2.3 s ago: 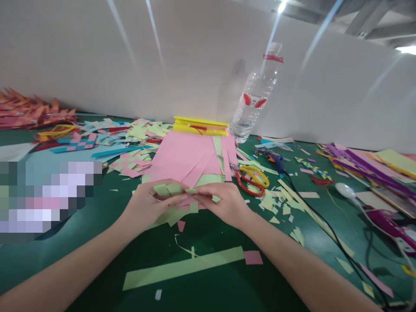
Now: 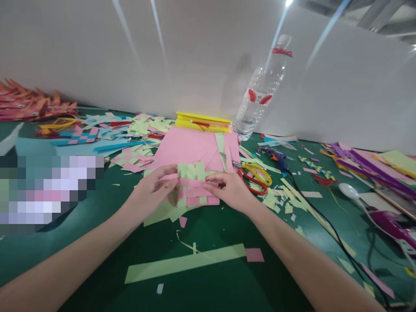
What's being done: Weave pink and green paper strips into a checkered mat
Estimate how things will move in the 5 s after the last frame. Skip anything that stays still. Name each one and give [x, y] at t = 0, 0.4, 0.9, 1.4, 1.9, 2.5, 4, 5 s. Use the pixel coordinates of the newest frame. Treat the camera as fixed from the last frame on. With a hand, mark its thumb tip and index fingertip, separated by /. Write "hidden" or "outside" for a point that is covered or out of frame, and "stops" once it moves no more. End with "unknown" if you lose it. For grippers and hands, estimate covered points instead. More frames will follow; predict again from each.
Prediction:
short pink paper strip: [191, 183] [199, 186] [197, 186] [196, 185] [196, 187] [195, 185] [191, 186] [191, 183]
left hand: [179, 178]/[180, 168] [190, 203]/[193, 189] [190, 206]/[195, 199] [190, 204]/[196, 200] [193, 205]/[196, 201] [183, 201]/[182, 204] [188, 191]/[186, 189] [187, 185]/[189, 180]
right hand: [203, 186]/[203, 184] [204, 193]/[203, 181] [201, 210]/[203, 197] [200, 207]/[196, 188] [200, 207]/[193, 188] [208, 200]/[206, 191] [199, 187]/[191, 189] [205, 185]/[196, 171]

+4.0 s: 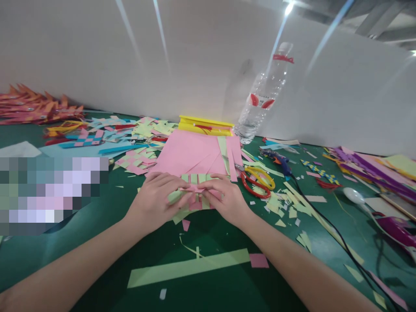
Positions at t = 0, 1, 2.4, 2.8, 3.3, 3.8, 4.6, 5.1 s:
short pink paper strip: [194, 188] [195, 185] [196, 191] [197, 193] [187, 186] stops
left hand: [192, 194]/[189, 191] [191, 187]/[192, 182] [190, 199]/[192, 188] [192, 196]/[190, 189] [185, 183]/[185, 175] [178, 175]/[178, 183] [181, 185]/[179, 188] [179, 192]/[179, 196]
right hand: [203, 190]/[195, 191] [209, 188]/[200, 174] [214, 182]/[210, 182] [215, 184]/[210, 176] [202, 191]/[200, 193] [200, 195]/[196, 195] [200, 197]/[192, 191] [198, 202]/[196, 203]

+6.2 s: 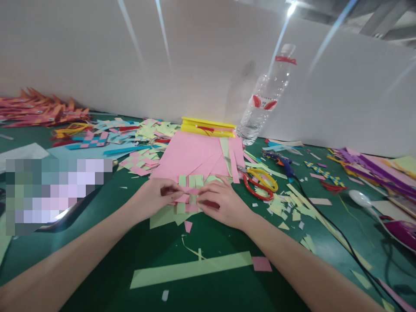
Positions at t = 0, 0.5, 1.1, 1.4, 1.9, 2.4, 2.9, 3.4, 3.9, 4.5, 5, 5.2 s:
short pink paper strip: [189, 191] [190, 189] [190, 189] [190, 189] [190, 188] [192, 187] [199, 187] stops
left hand: [184, 194]/[182, 197] [183, 194]/[182, 197] [181, 193]/[179, 196] [180, 191]/[178, 195] [187, 193]/[183, 194] [191, 194]/[189, 193] [193, 196]/[188, 193] [192, 196]/[188, 194] [193, 197]/[190, 194] [192, 203]/[191, 194] [197, 202]/[193, 192] [196, 203]/[194, 192]
right hand: [200, 205]/[197, 206] [202, 194]/[198, 189] [187, 201]/[189, 178] [184, 211]/[188, 180] [185, 211]/[188, 185] [185, 210]/[188, 184] [194, 199]/[195, 173] [201, 203]/[201, 206] [198, 200]/[199, 205] [208, 200]/[211, 206] [211, 198]/[215, 203] [212, 199]/[217, 203]

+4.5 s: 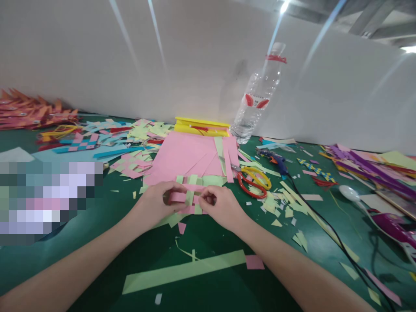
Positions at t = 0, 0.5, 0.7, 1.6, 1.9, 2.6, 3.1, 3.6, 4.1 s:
short pink paper strip: [192, 187] [193, 186] [194, 187] [196, 190] [195, 189] [199, 191] [191, 189] stops
left hand: [186, 205]/[184, 195] [190, 203]/[187, 194] [190, 204]/[187, 193] [192, 219]/[200, 218] [192, 215]/[199, 215] [189, 210]/[193, 198] [181, 213]/[186, 194] [188, 216]/[189, 201] [187, 213]/[186, 201]
right hand: [201, 201]/[204, 207] [204, 199]/[209, 204] [206, 200]/[211, 203] [208, 200]/[213, 207] [210, 201]/[214, 208] [210, 190]/[217, 191] [186, 224]/[191, 189] [186, 222]/[186, 189] [193, 223]/[194, 200]

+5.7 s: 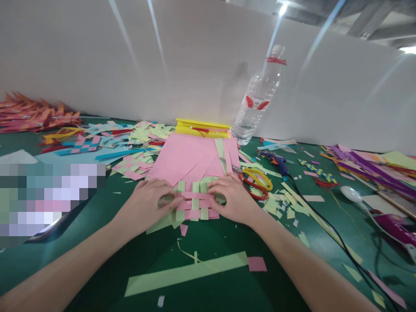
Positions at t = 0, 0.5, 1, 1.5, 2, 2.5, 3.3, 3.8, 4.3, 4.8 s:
pink and green woven paper mat: [196, 202] [196, 203] [198, 210] [198, 210] [198, 215] [197, 206] [196, 206] [197, 208] stops
short pink paper strip: [196, 195] [196, 197] [199, 203] [201, 199] [200, 207] [199, 198] [194, 201] [194, 201] [200, 200] [199, 202]
left hand: [182, 200]/[175, 199] [186, 228]/[184, 200] [188, 232]/[188, 206] [189, 232]/[196, 203] [187, 235]/[196, 209] [188, 224]/[192, 201] [171, 193]/[172, 196] [177, 198]/[178, 203] [184, 202]/[188, 201] [185, 204]/[188, 202]
right hand: [210, 198]/[209, 199] [202, 227]/[205, 196] [204, 229]/[204, 203] [207, 218]/[212, 199] [208, 232]/[207, 203] [207, 223]/[206, 195] [209, 198]/[205, 193] [205, 205]/[197, 199] [210, 199]/[210, 196] [210, 200]/[214, 202]

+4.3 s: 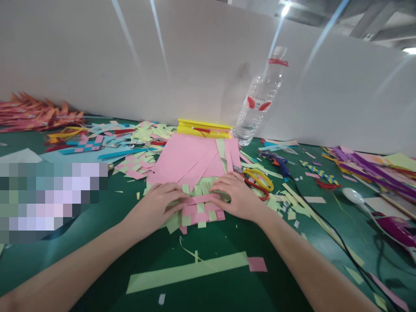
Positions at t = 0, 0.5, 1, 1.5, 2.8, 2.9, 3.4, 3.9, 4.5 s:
pink and green woven paper mat: [200, 209] [201, 210] [200, 211] [200, 211] [199, 212] [200, 213] [199, 213] [198, 214] [197, 217]
short pink paper strip: [201, 199] [200, 202] [192, 195] [185, 180] [183, 187] [183, 187] [181, 193] [182, 192] [176, 202]
left hand: [186, 202]/[189, 201] [186, 204]/[189, 202] [188, 199]/[188, 191] [180, 184]/[181, 180] [180, 186]/[179, 187] [181, 185]/[178, 187] [183, 187]/[183, 199] [185, 191]/[181, 193] [180, 196]/[177, 194]
right hand: [211, 199]/[211, 196] [211, 200]/[215, 202] [196, 191]/[196, 186] [191, 175]/[189, 171] [183, 195]/[189, 194] [183, 196]/[190, 197] [179, 202]/[188, 199] [180, 198]/[185, 199] [179, 204]/[182, 202]

